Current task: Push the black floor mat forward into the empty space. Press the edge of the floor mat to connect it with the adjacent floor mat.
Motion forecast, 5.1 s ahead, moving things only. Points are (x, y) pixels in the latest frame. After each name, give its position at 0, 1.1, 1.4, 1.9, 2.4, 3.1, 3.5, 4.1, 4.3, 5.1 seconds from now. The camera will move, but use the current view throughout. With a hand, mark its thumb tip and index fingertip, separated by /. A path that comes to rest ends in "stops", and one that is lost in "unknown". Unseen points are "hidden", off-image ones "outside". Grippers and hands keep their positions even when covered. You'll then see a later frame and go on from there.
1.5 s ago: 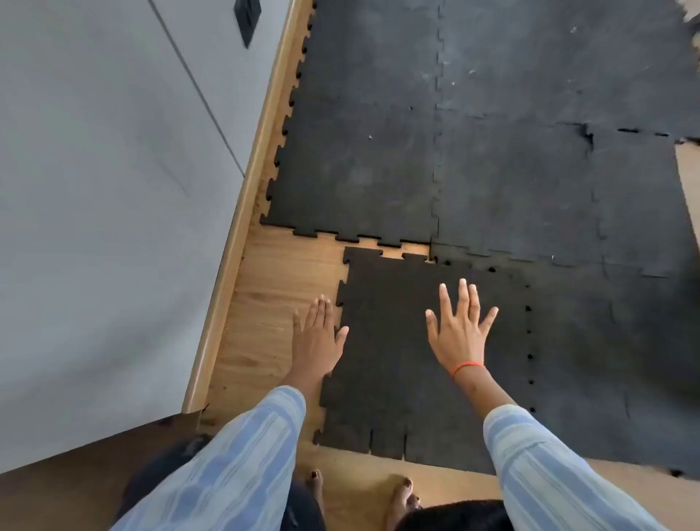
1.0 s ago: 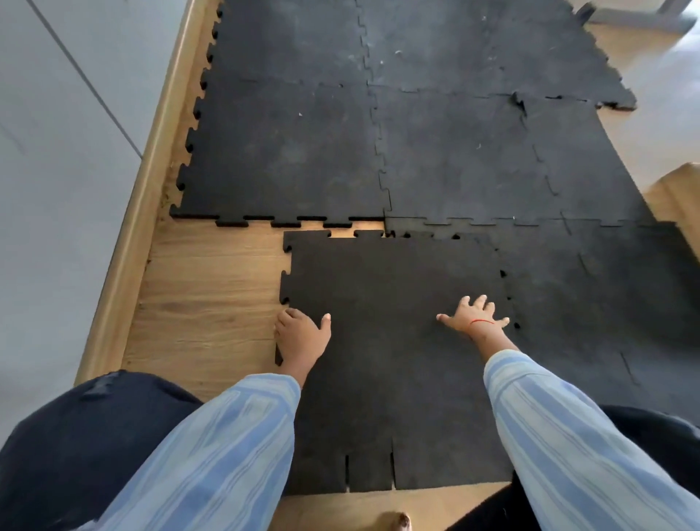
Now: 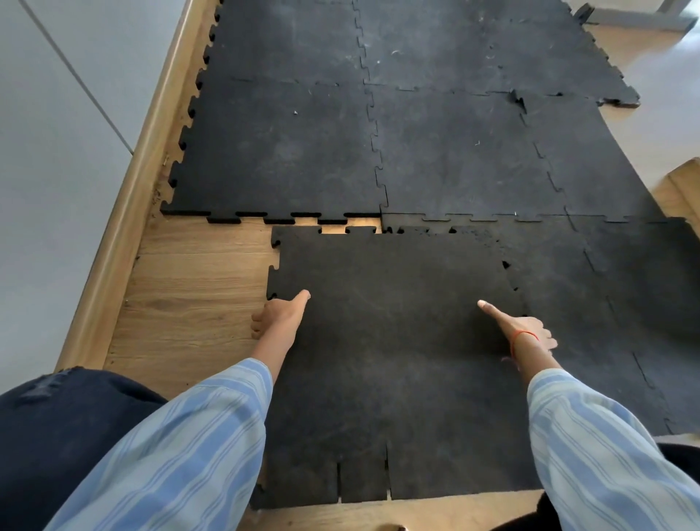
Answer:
black interlocking floor mat: (394, 348) (287, 330) (283, 331) (285, 316) (283, 318) (283, 319) (284, 316) (281, 315) (282, 314) (276, 316)
left hand: (307, 294)/(281, 312) (167, 251)/(134, 275) (242, 262)/(192, 255) (239, 250)/(198, 197) (235, 258)/(195, 205) (241, 244)/(171, 229) (237, 241)/(169, 222) (235, 242)/(200, 207) (234, 244)/(202, 208) (262, 240)/(261, 219)
right hand: (476, 301)/(523, 332) (374, 271)/(395, 302) (345, 259)/(372, 263) (305, 262)/(330, 202) (304, 263)/(325, 210) (292, 254)/(325, 213) (287, 248)/(321, 213) (275, 252)/(262, 208) (268, 251)/(256, 212) (294, 246)/(310, 216)

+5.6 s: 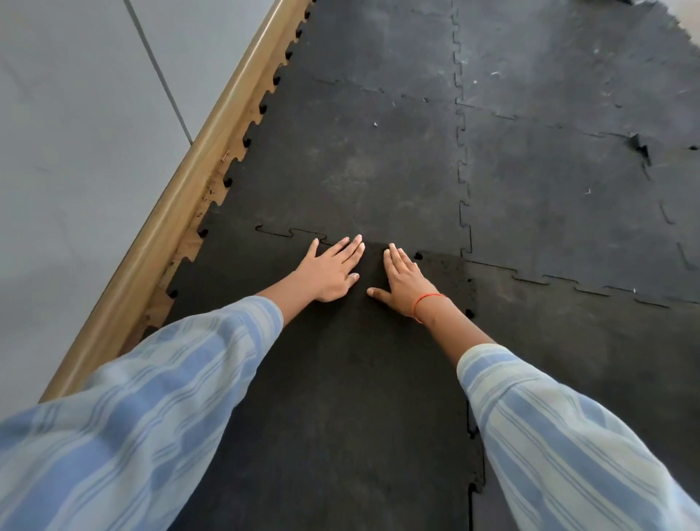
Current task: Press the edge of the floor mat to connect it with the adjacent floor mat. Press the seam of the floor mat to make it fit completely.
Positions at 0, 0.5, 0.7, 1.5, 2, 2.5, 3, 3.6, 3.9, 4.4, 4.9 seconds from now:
black interlocking floor mat: (314, 369) (312, 371) (309, 370) (294, 364) (292, 366) (294, 363) (289, 367) (284, 360) stops
left hand: (357, 273)/(361, 243) (360, 273)/(361, 242) (361, 273)/(362, 243) (417, 288)/(419, 252) (420, 288)/(420, 252) (423, 289)/(425, 260) (434, 310)/(439, 280) (436, 307)/(440, 278) (453, 324)/(443, 281) (453, 326)/(448, 282) (455, 323)/(449, 283)
right hand: (367, 288)/(387, 247) (363, 289)/(386, 238) (363, 291)/(387, 239) (414, 315)/(450, 256) (413, 316)/(449, 259) (431, 302)/(468, 271) (465, 303)/(473, 280) (468, 303)/(476, 283) (474, 306)/(476, 285) (479, 318)/(473, 283) (474, 303)/(477, 287)

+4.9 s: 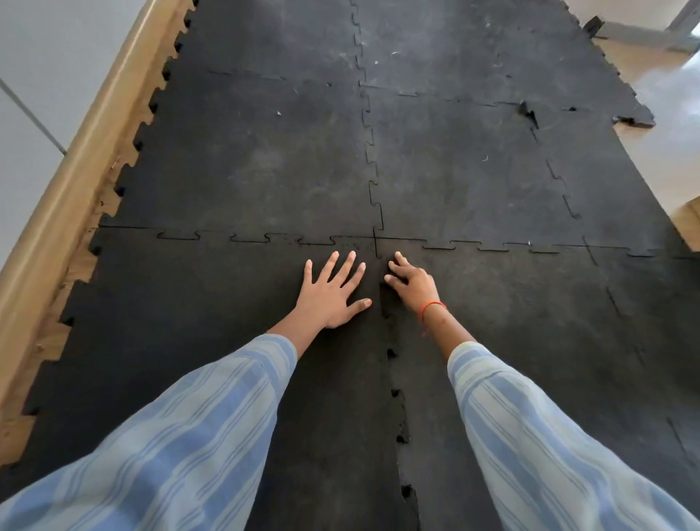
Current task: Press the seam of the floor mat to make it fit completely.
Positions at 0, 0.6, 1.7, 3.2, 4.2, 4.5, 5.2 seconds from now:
left hand: (370, 299)/(362, 261) (375, 321)/(362, 280) (378, 379)/(373, 336) (374, 343)/(390, 317) (354, 269)/(353, 242) (328, 270)/(318, 238) (234, 269)/(175, 232)
right hand: (388, 277)/(391, 261) (384, 316)/(394, 291) (413, 400)/(418, 369) (363, 384)/(385, 351) (353, 293)/(374, 265) (350, 287)/(362, 253) (262, 296)/(287, 238)

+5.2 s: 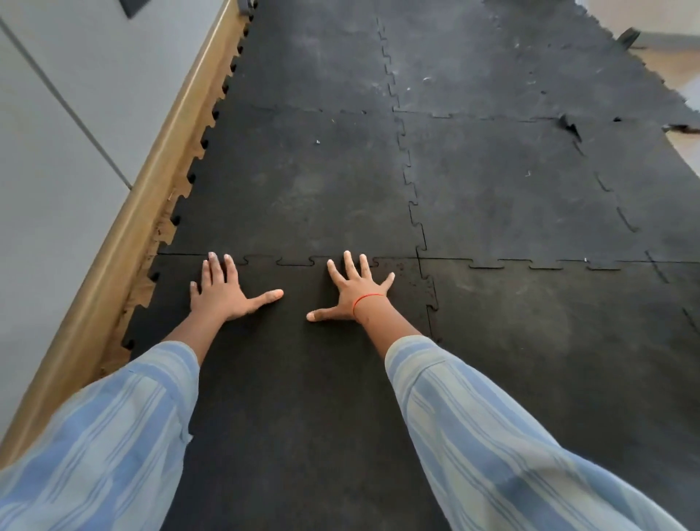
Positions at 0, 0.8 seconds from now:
left hand: (281, 291)/(225, 256) (256, 312)/(238, 273)
right hand: (308, 317)/(330, 259) (306, 295)/(318, 243)

